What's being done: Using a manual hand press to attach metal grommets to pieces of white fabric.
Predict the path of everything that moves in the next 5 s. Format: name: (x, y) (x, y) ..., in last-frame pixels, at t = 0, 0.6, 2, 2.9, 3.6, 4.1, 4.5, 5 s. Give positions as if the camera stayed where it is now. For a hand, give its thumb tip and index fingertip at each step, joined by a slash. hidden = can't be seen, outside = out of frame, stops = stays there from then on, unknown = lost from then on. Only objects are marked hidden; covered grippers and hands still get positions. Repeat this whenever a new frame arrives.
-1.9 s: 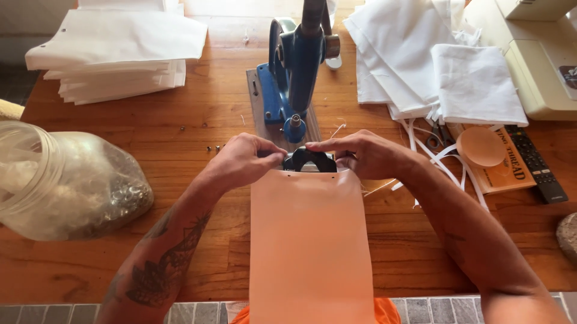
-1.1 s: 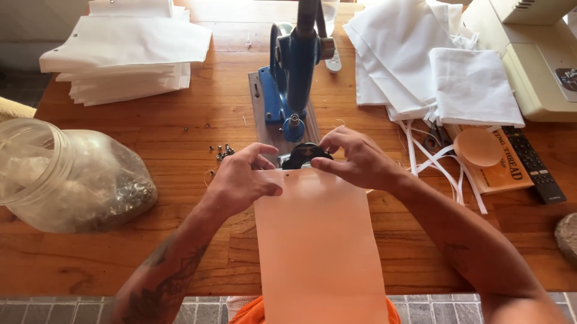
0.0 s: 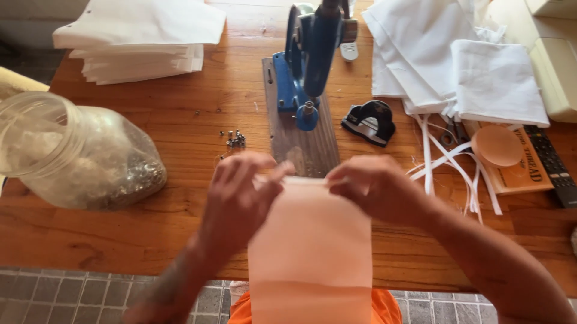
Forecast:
white fabric pouch: (311, 252) (284, 268) (303, 250) (302, 233) (295, 214) (302, 198) (299, 192) (300, 191)
left hand: (283, 180)/(290, 169) (273, 222)/(278, 222) (290, 190)/(292, 184) (286, 163)/(290, 157) (301, 142)/(301, 134) (295, 122)/(300, 106) (295, 117)/(305, 111) (306, 106)/(304, 109)
right hand: (330, 189)/(326, 183) (239, 148)/(246, 150) (315, 117)/(316, 107) (308, 106)/(304, 99) (324, 146)/(314, 131) (321, 109)/(319, 108) (316, 105)/(318, 105) (311, 101)/(314, 105)

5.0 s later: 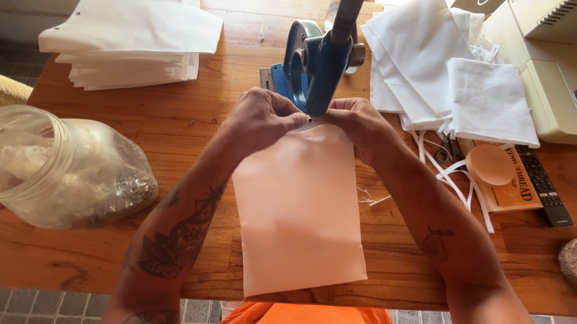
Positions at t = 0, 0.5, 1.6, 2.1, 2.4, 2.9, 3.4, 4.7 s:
white fabric pouch: (299, 207) (287, 202) (289, 200) (290, 204) (288, 202) (291, 210) (306, 273) (331, 253)
blue-handled press lever: (354, 30) (354, 30) (455, 54) (468, 130) (402, 23) (351, 24) stops
small metal grommet: hidden hidden hidden hidden hidden (310, 128) (325, 191) (356, 171)
left hand: (307, 121)/(305, 123) (318, 129)/(315, 121) (312, 126)/(309, 123) (310, 128)/(309, 125) (308, 129)/(310, 118) (304, 139)/(304, 101) (227, 129)/(232, 129) (298, 115)/(306, 112)
right hand: (312, 116)/(314, 119) (323, 109)/(318, 112) outside/(515, 69) outside/(501, 144) (558, 60)/(484, 57) (328, 117)/(323, 109) (341, 195)/(339, 194) (371, 171)/(360, 172)

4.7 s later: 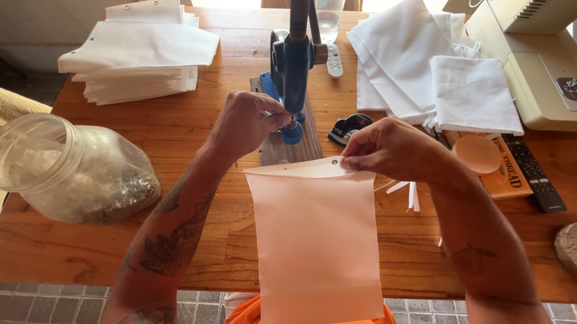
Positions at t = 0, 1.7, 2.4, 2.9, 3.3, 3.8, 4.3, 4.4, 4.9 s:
white fabric pouch: (316, 241) (295, 207) (297, 200) (303, 201) (302, 203) (303, 200) (305, 198) (305, 201) (304, 203)
blue-handled press lever: (314, 20) (314, 20) (314, 20) (313, 18) (312, 15) (310, 12) (305, 23) (322, 48) (286, 87)
small metal grommet: (334, 162) hidden hidden (334, 123) (333, 123) (334, 122) (338, 122) hidden hidden
left hand: (282, 115)/(290, 112) (280, 120)/(288, 111) (292, 127)/(294, 117) (288, 130)/(291, 119) (287, 126)/(291, 116) (290, 129)/(292, 116) (278, 117)/(290, 109) (277, 113)/(289, 111) (285, 135)/(284, 127)
right hand: (350, 162)/(341, 164) (302, 121)/(301, 121) (302, 114)/(302, 113) unknown

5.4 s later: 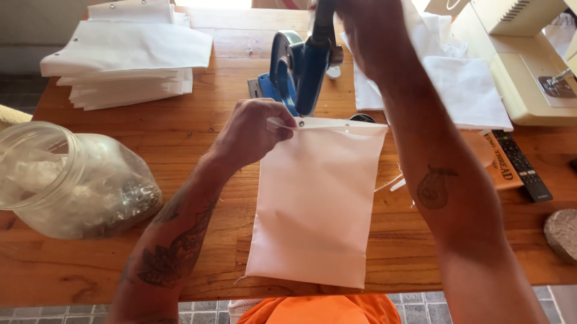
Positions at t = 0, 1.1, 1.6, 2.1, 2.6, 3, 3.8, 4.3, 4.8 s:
white fabric pouch: (314, 202) (330, 242) (296, 235) (293, 237) (295, 270) (297, 269) (348, 257) (346, 248) (314, 196)
small metal grommet: hidden (344, 177) (322, 246) (344, 259) (359, 316) (361, 308) (377, 303) (388, 299) (319, 225)
small metal grommet: (301, 123) hidden (338, 184) hidden hidden hidden (431, 260) (422, 237) hidden
left hand: (291, 134)/(296, 131) (312, 170)/(318, 173) (322, 190)/(309, 164) (317, 190)/(313, 178) (241, 143)/(242, 133) (229, 148)/(227, 142) (300, 121)/(299, 114) (299, 120)/(296, 112) (325, 177)/(328, 168)
right hand: outside (366, 225)/(354, 208) (334, 221)/(351, 219) (337, 203)/(333, 196) (336, 242)/(321, 229) (336, 237)/(321, 227) (381, 246)/(373, 235) (376, 223)/(369, 213) (347, 166)/(344, 161)

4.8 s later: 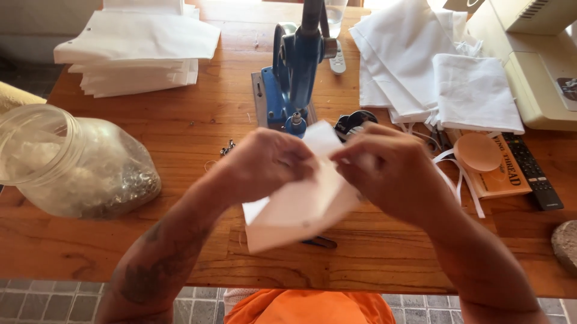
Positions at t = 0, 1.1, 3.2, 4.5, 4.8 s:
white fabric pouch: (302, 193) (283, 155) (288, 147) (298, 155) (293, 155)
blue-handled press lever: (325, 19) (325, 19) outside (326, 15) (320, 19)
small metal grommet: (306, 222) (282, 139) (286, 145) hidden hidden
small metal grommet: (297, 117) hidden hidden (307, 125) (321, 133)
left hand: (315, 175)/(319, 166) (290, 117)/(293, 109) (299, 121)/(297, 114) (279, 168)/(285, 163) (282, 176)/(290, 178)
right hand: (335, 164)/(332, 160) (308, 118)/(303, 107) outside unknown

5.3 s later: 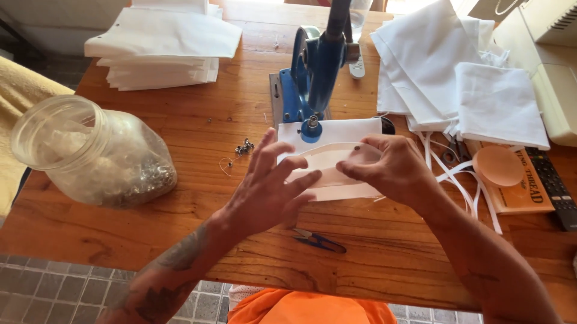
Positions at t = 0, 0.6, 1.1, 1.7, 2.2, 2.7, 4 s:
small metal grommet: hidden hidden (262, 116) (309, 113) (312, 115) stops
left hand: (312, 187)/(315, 175) (249, 135)/(252, 131) (258, 117)/(261, 117) (309, 110)/(308, 113) (315, 111)/(312, 111) (313, 111)/(310, 112) (316, 132)/(318, 130)
right hand: (341, 167)/(351, 163) (345, 171)/(356, 162) (343, 171)/(352, 163) (349, 168)/(356, 160) (350, 167)/(357, 156) (350, 168)/(357, 156) (338, 135)/(333, 128)

